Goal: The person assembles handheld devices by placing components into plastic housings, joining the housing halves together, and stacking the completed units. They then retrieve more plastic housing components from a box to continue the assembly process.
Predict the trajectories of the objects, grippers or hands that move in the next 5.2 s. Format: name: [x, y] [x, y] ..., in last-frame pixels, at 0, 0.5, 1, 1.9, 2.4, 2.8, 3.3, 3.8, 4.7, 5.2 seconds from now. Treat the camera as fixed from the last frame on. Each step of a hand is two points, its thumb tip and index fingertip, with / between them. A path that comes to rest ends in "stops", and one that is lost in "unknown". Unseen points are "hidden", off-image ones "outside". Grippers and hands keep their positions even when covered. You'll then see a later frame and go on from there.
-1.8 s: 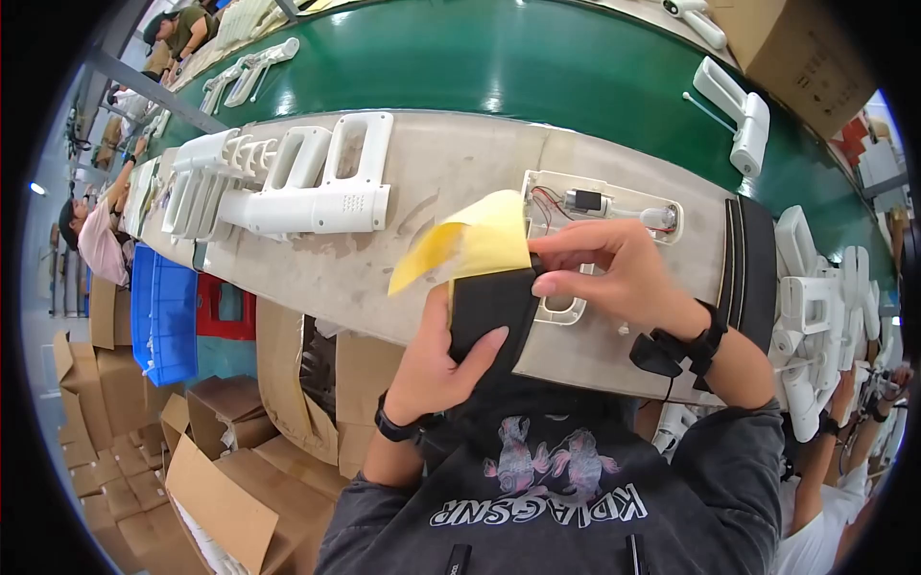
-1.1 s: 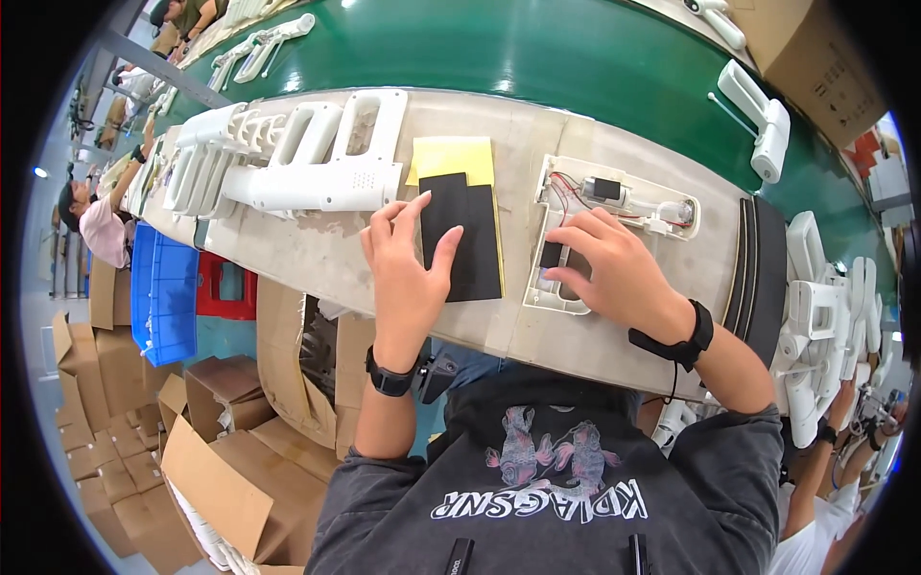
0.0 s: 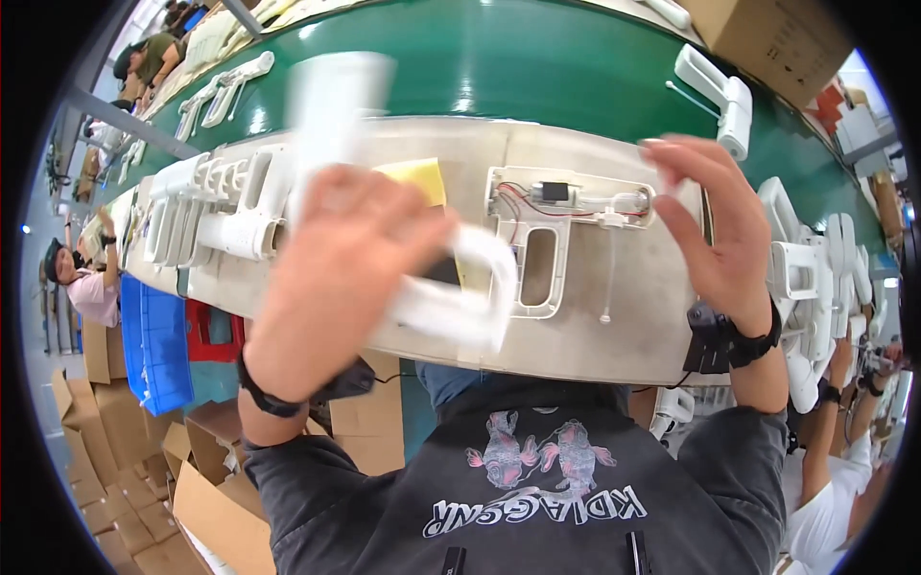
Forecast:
white housing half with motor and wiring: [554, 213] [554, 213] [567, 220] [578, 218] [576, 250] [633, 250] [650, 60] [526, 76] stops
white vented housing half: [381, 237] [624, 206] [584, 206] [593, 195] [599, 229] [661, 232] [655, 55] [533, 71] stops
left hand: [396, 247]/[438, 218] [532, 248]/[583, 177] [510, 211]/[522, 162] [508, 218]/[515, 168] [493, 247]/[521, 178] [443, 203]/[444, 142] [442, 267]/[394, 217] [444, 264]/[405, 233] [389, 357]/[379, 352] [325, 359]/[329, 363]
right hand: [659, 206]/[656, 139] [644, 239]/[640, 160] [624, 237]/[615, 171] [624, 214]/[613, 158] [611, 262]/[593, 209] [651, 270]/[626, 232] [661, 72]/[647, 72] [596, 85]/[589, 76] [265, 323]/[255, 327] [265, 298]/[261, 308]

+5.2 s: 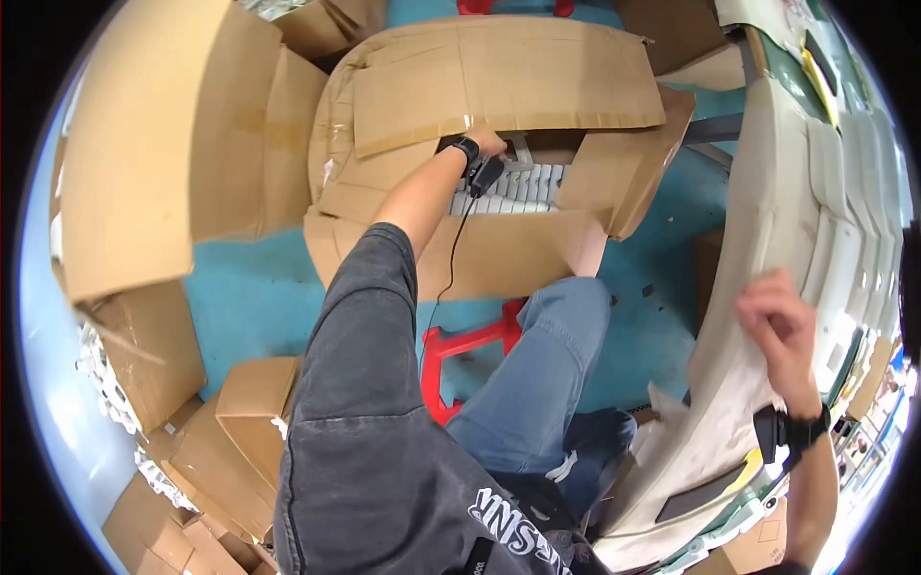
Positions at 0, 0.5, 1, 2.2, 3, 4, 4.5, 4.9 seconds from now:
stack of white housing halves: hidden hidden hidden [793, 434] [818, 373] [828, 316] stops
left hand: [504, 144]/[494, 144] [525, 186]/[534, 166] [513, 170]/[526, 158] [723, 543]/[776, 467] [744, 477]/[776, 424] [672, 331]/[679, 315] [485, 191]/[470, 184] [477, 150]/[469, 134]
right hand: [746, 316]/[740, 309] [766, 368]/[778, 395] [766, 378]/[765, 400] [799, 479]/[849, 474] [772, 466]/[811, 444] [808, 397]/[839, 368] [731, 458]/[780, 403] [714, 486]/[759, 447]

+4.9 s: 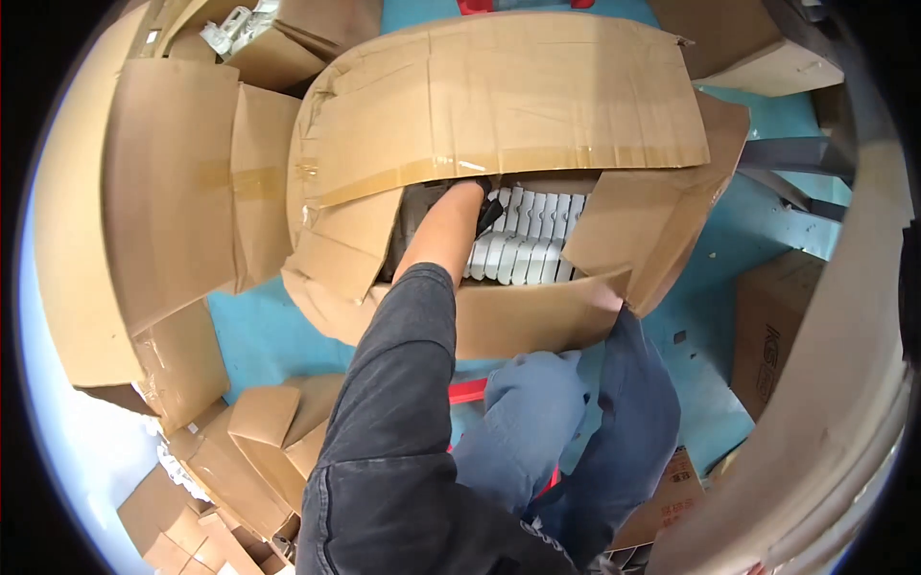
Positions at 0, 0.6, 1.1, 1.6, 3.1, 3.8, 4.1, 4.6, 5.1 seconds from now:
white vented housing half: hidden hidden hidden hidden outside outside [760, 546] [782, 519] [787, 527]
left hand: [500, 171]/[490, 152] [506, 181]/[499, 163] [544, 169]/[536, 151] [573, 175]/[566, 160] unknown
right hand: outside/[746, 568] outside outside outside/[762, 558] outside outside outside/[774, 556] [742, 563]/[780, 543] [729, 569]/[759, 548]

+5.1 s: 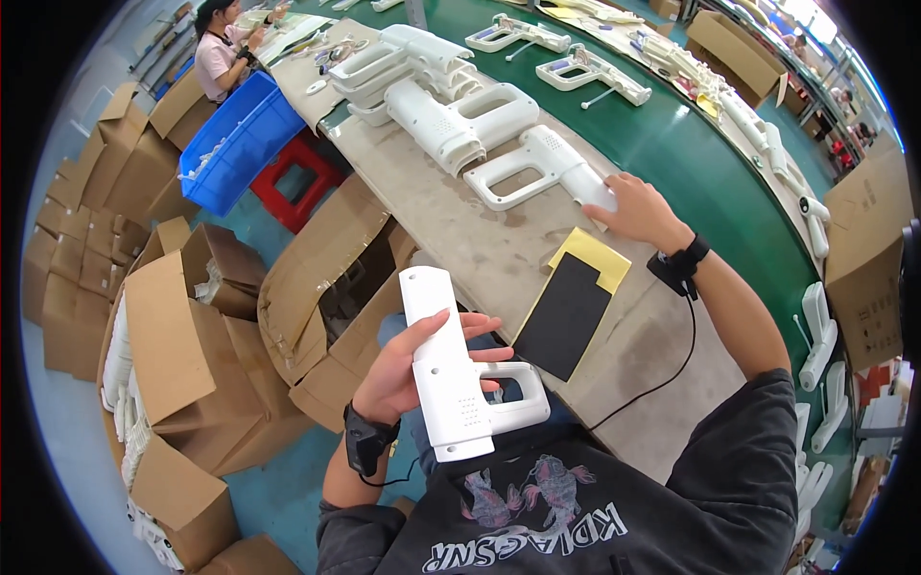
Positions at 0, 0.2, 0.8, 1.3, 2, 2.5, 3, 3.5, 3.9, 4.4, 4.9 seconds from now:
white vented housing half: [456, 374] [456, 374] [461, 275] [487, 234] [472, 214] stops
white vented housing half: hidden hidden hidden hidden hidden hidden hidden [370, 265] [370, 265] [370, 265] [394, 260]
left hand: [441, 311]/[487, 321] [436, 311]/[485, 319] [413, 231]/[459, 195] [493, 276]/[453, 229] [370, 305]/[364, 297] [318, 351]/[305, 337] [270, 391]/[247, 377] [309, 371]/[296, 355] [357, 331]/[348, 324] [393, 338]/[385, 320] [405, 329]/[388, 305]
right hand: [589, 209]/[609, 187] [584, 201]/[603, 180] [562, 298]/[532, 270] [563, 245]/[539, 226] [512, 275]/[483, 271] [307, 290]/[307, 290] [364, 269]/[353, 262] [394, 245]/[395, 239] [386, 240]/[402, 229] [436, 233]/[443, 226] [398, 271]/[400, 265]

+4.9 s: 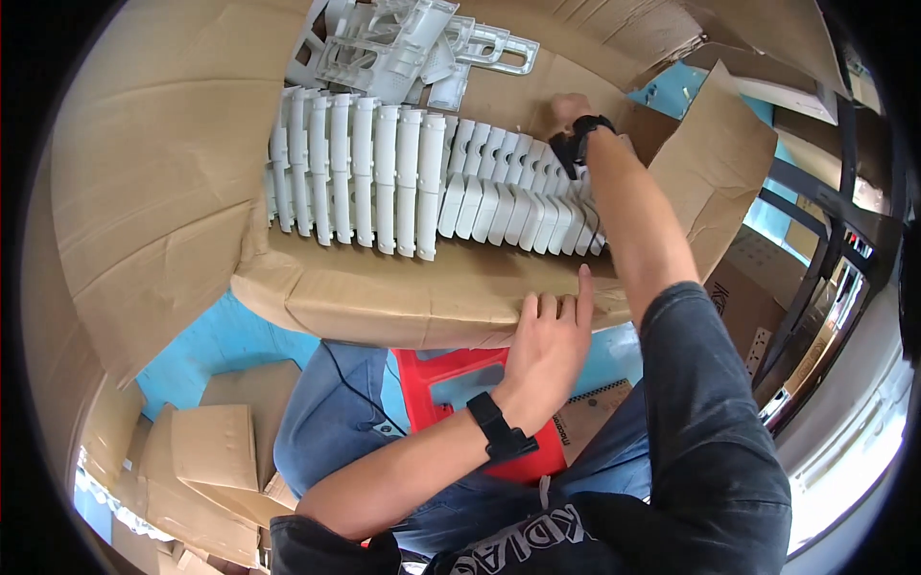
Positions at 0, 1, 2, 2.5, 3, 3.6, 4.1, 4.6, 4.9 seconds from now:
white vented housing half: [636, 189] [620, 172] hidden [775, 523] [753, 473] [761, 492] [768, 492] [768, 483] [768, 483]
left hand: [568, 338]/[586, 276] [578, 343]/[576, 310] [547, 301]/[565, 268] [544, 270]/[563, 231] [534, 270]/[553, 227] [535, 276]/[553, 230] [541, 286]/[556, 239] [535, 301]/[549, 259] [549, 335]/[569, 292]
right hand: [553, 113]/[560, 106] [609, 173]/[618, 172] unknown

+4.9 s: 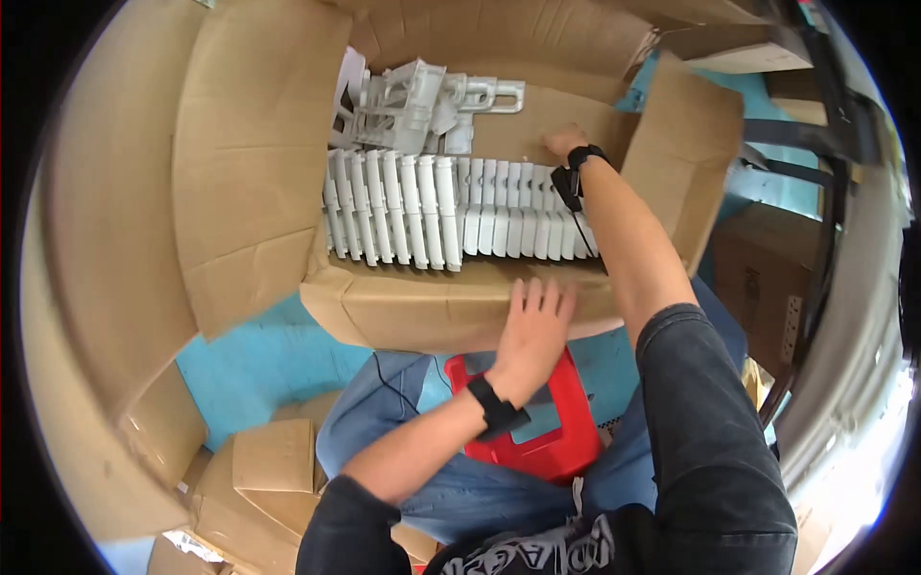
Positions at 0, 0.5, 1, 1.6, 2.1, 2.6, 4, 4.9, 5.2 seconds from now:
stack of white housing halves: hidden [588, 202] [611, 200] [593, 199] [599, 166] [525, 46] hidden [846, 410] [841, 399]
left hand: [557, 320]/[565, 278] [553, 348]/[567, 296] [553, 341]/[573, 295] [547, 333]/[568, 284] [551, 328]/[569, 282] [557, 316]/[562, 268] unknown
right hand: [541, 140]/[552, 137] [585, 208]/[609, 212] [583, 223]/[619, 212] [599, 237]/[608, 214] [603, 178]/[609, 175] [520, 100]/[523, 108] outside/[810, 527] [806, 464]/[812, 431] [780, 479]/[795, 455]

